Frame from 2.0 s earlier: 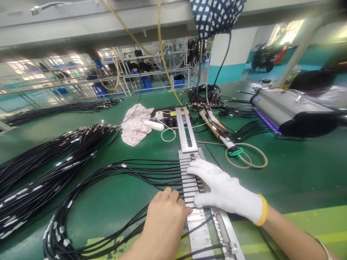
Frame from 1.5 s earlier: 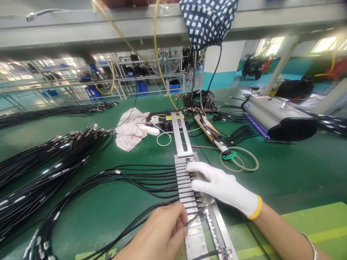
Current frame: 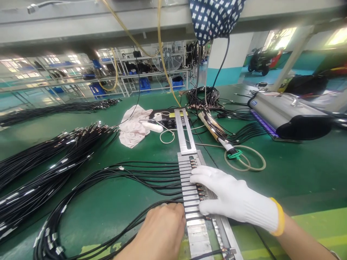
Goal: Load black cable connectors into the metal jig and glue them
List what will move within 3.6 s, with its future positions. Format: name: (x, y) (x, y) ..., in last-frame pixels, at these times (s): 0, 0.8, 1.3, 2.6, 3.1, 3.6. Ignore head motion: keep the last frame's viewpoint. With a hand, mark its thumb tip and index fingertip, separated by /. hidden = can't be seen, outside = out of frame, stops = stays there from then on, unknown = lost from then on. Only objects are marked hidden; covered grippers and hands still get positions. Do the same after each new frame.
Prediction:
black cable with metal connector: hidden hidden hidden (197, 233) (193, 224) (194, 225)
black cable with metal connector: hidden hidden hidden (200, 239) (198, 250) (198, 250)
left hand: (179, 219)/(181, 231) (180, 223)/(182, 231) (183, 217)/(182, 233) (188, 237)/(191, 247) (171, 229)/(181, 230) (176, 230)/(184, 229)
right hand: (205, 205)/(190, 182) (205, 206)/(191, 182) (200, 214)/(187, 183) (194, 198)/(188, 178) (199, 189)/(190, 177) (199, 190)/(190, 179)

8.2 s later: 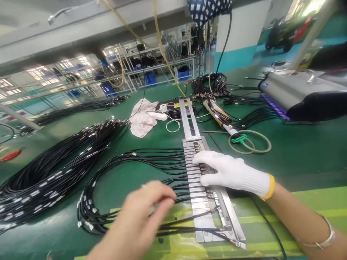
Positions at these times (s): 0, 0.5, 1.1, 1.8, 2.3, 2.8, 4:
black cable with metal connector: (198, 215) (198, 211) (198, 203) stops
black cable with metal connector: (201, 229) (201, 229) (201, 229) (201, 229) (201, 229) (201, 229) (200, 218)
left hand: (166, 201)/(170, 204) (181, 213)/(186, 219) (172, 212)/(186, 209) (171, 213)/(188, 210) (182, 206)/(196, 208) (189, 209)/(198, 206) (183, 211)/(192, 215)
right hand: (202, 179)/(193, 164) (204, 177)/(193, 164) (203, 177)/(193, 164) (202, 179)/(193, 166) (206, 195)/(193, 168) (206, 198)/(192, 171) (202, 195)/(191, 169)

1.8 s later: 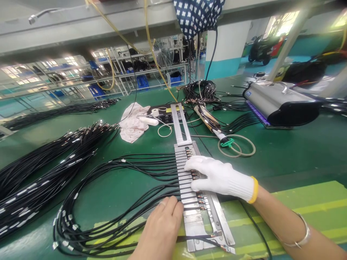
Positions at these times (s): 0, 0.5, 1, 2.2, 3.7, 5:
black cable with metal connector: (194, 238) (194, 238) (194, 238) (192, 227) (189, 218) (191, 218)
left hand: (162, 223)/(180, 218) (174, 215)/(188, 216) (181, 218)/(190, 214) (174, 221)/(183, 224) (173, 220)/(178, 230) (183, 225)/(188, 221)
right hand: (194, 185)/(185, 172) (198, 201)/(185, 174) (198, 204)/(184, 177) (194, 201)/(182, 176) (199, 195)/(186, 177) (196, 209)/(183, 181)

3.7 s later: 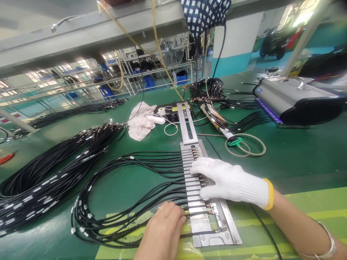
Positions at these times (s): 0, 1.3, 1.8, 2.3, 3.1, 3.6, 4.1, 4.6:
black cable with metal connector: (198, 233) (198, 233) (200, 232) (198, 222) stops
left hand: (179, 214)/(184, 224) (189, 220)/(194, 216) (187, 230)/(195, 221) (180, 225)/(188, 228) (180, 226)/(188, 225) (177, 222)/(190, 224) (178, 226)/(189, 227) (180, 226)/(195, 223)
right hand: (205, 192)/(191, 175) (202, 206)/(189, 178) (199, 199)/(188, 175) (201, 190)/(192, 176) (201, 190)/(192, 176) (201, 191)/(192, 176) (202, 192)/(191, 175) (205, 199)/(192, 177)

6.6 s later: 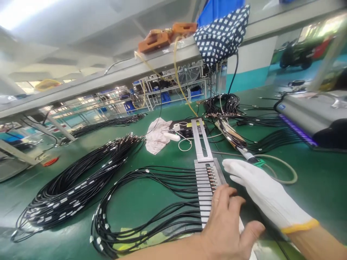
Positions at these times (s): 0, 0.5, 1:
left hand: (259, 225)/(244, 199) (258, 221)/(240, 189) (230, 192)/(232, 186)
right hand: (225, 177)/(222, 160) (216, 197)/(213, 172) (244, 158)/(245, 150)

